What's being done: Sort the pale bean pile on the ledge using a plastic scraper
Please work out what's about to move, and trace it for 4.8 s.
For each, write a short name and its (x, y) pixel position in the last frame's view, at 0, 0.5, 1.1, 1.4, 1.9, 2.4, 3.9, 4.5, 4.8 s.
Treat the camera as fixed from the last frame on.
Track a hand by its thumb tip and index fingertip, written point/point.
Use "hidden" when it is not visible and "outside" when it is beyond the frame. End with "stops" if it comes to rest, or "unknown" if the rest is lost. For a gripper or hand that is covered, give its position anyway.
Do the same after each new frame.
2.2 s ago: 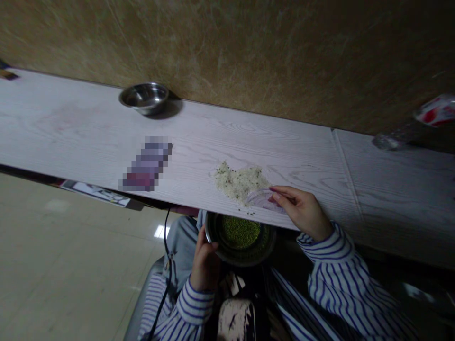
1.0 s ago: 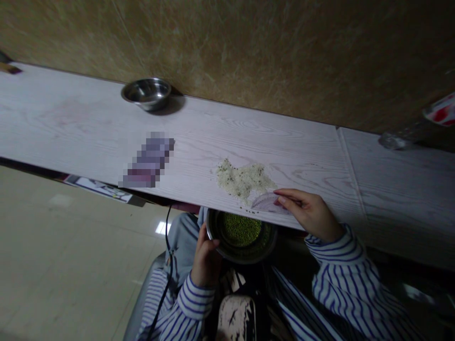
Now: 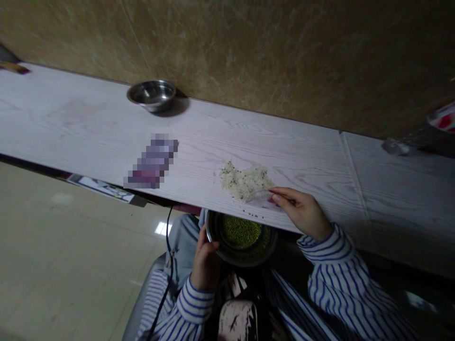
clear plastic scraper: (262, 198) (260, 191) (263, 190) (261, 188) (260, 193) (266, 199) (259, 202) (263, 208) (260, 214)
right hand: (271, 197)/(265, 193) (270, 189)/(264, 184) (273, 188)/(266, 183) (272, 185)/(265, 179) (270, 191)/(263, 186) (278, 197)/(271, 193) (268, 197)/(260, 193) (276, 208)/(270, 201) (274, 213)/(266, 206)

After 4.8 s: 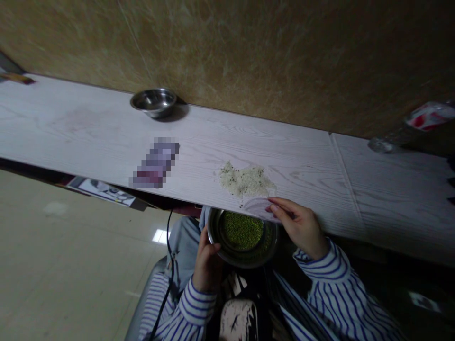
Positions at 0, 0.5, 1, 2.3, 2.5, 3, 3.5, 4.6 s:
clear plastic scraper: (258, 207) (246, 211) (269, 199) (271, 188) (248, 186) (241, 182) (255, 176) (275, 172)
steel bowl of green beans: (242, 234) (231, 233) (221, 242) (225, 231) (225, 228) (224, 228) (227, 229) (233, 233)
left hand: (218, 242)/(214, 219) (208, 245)/(205, 223) (196, 254)/(197, 233) (202, 233)/(200, 217) (202, 229)/(200, 214) (203, 227)/(201, 213) (206, 229)/(203, 214) (209, 234)/(207, 218)
right hand: (270, 205)/(263, 200) (256, 208)/(248, 204) (276, 198)/(273, 191) (275, 189)/(277, 181) (255, 192)/(250, 181) (252, 187)/(243, 178) (264, 179)/(255, 171) (278, 169)/(278, 164)

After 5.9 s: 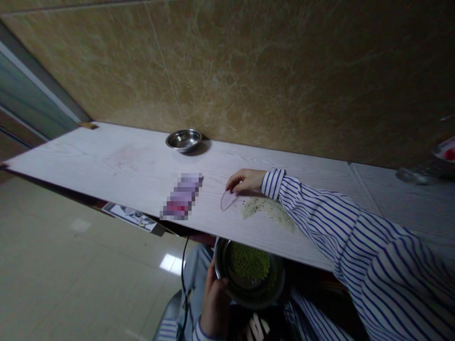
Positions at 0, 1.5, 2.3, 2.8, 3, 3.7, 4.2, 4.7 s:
clear plastic scraper: (228, 199) (273, 174) (255, 204) (259, 217) (263, 221) (273, 223) (290, 221) (289, 233)
steel bowl of green beans: (250, 270) (258, 272) (259, 269) (260, 269) (263, 269) (268, 271) stops
pile of pale grains and beans: (267, 209) (276, 210) (273, 215) (272, 220) (272, 220) (273, 218) stops
left hand: (224, 274)/(220, 253) (233, 274)/(229, 253) (234, 273)/(230, 253) (236, 273)/(231, 252) (239, 273)/(234, 251) (244, 275)/(237, 249) stops
right hand: (234, 192)/(226, 193) (278, 173)/(271, 168) (262, 199)/(252, 196) (267, 210)/(255, 207) (271, 213)/(259, 211) (284, 218)/(273, 218) (297, 222)/(292, 213) (291, 233)/(286, 223)

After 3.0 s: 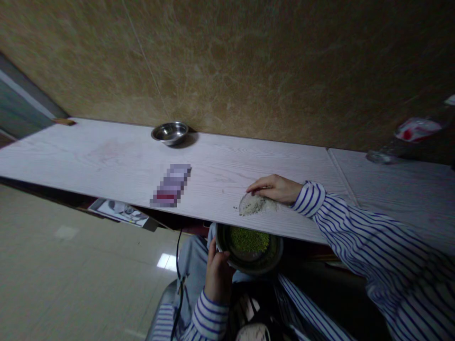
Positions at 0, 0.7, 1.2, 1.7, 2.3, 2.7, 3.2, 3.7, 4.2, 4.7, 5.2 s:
clear plastic scraper: (247, 202) (255, 202) (271, 199) (270, 210) (263, 215) (264, 215) (265, 220) (267, 219) (261, 218) (259, 215) (256, 213)
right hand: (254, 194)/(244, 194) (265, 197)/(255, 198) (276, 199)/(273, 193) (271, 209)/(269, 203) (267, 215)/(262, 208) (272, 215)/(267, 208) (273, 219)/(267, 213) (275, 219)/(269, 213) (270, 218)/(264, 212) (268, 216)/(261, 209) (266, 214)/(260, 207)

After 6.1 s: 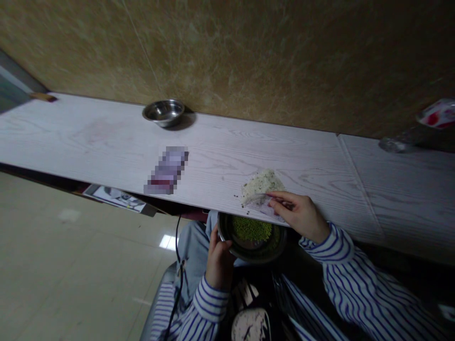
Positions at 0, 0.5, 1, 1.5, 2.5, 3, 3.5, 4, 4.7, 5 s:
clear plastic scraper: (259, 202) (260, 202) (260, 199) (255, 200) (255, 200) (260, 193) (255, 199) (258, 199) (251, 200) (252, 197)
right hand: (269, 202)/(263, 195) (269, 202)/(263, 195) (269, 199)/(263, 193) (265, 200)/(258, 193) (265, 200)/(259, 192) (269, 194)/(264, 186) (266, 200)/(260, 192) (266, 198)/(261, 191) (262, 202)/(256, 195) (261, 198)/(255, 191)

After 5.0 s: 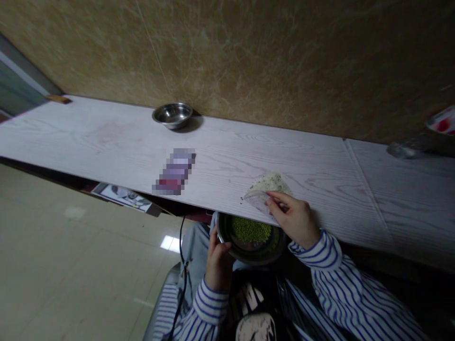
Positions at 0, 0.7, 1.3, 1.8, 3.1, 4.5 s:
clear plastic scraper: (259, 200) (263, 198) (252, 198) (243, 209) (289, 188) (289, 203)
steel bowl of green beans: (252, 235) (250, 235) (240, 232) (239, 233) (259, 240) (262, 243)
left hand: (229, 242)/(223, 223) (229, 241)/(222, 222) (218, 240)/(213, 220) (217, 242)/(211, 223) (235, 242)/(229, 219) (239, 244)/(234, 223)
right hand: (269, 201)/(262, 194) (270, 199)/(265, 192) (262, 198)/(255, 191) (254, 206)/(245, 201) (299, 187)/(291, 182) (301, 202)/(292, 197)

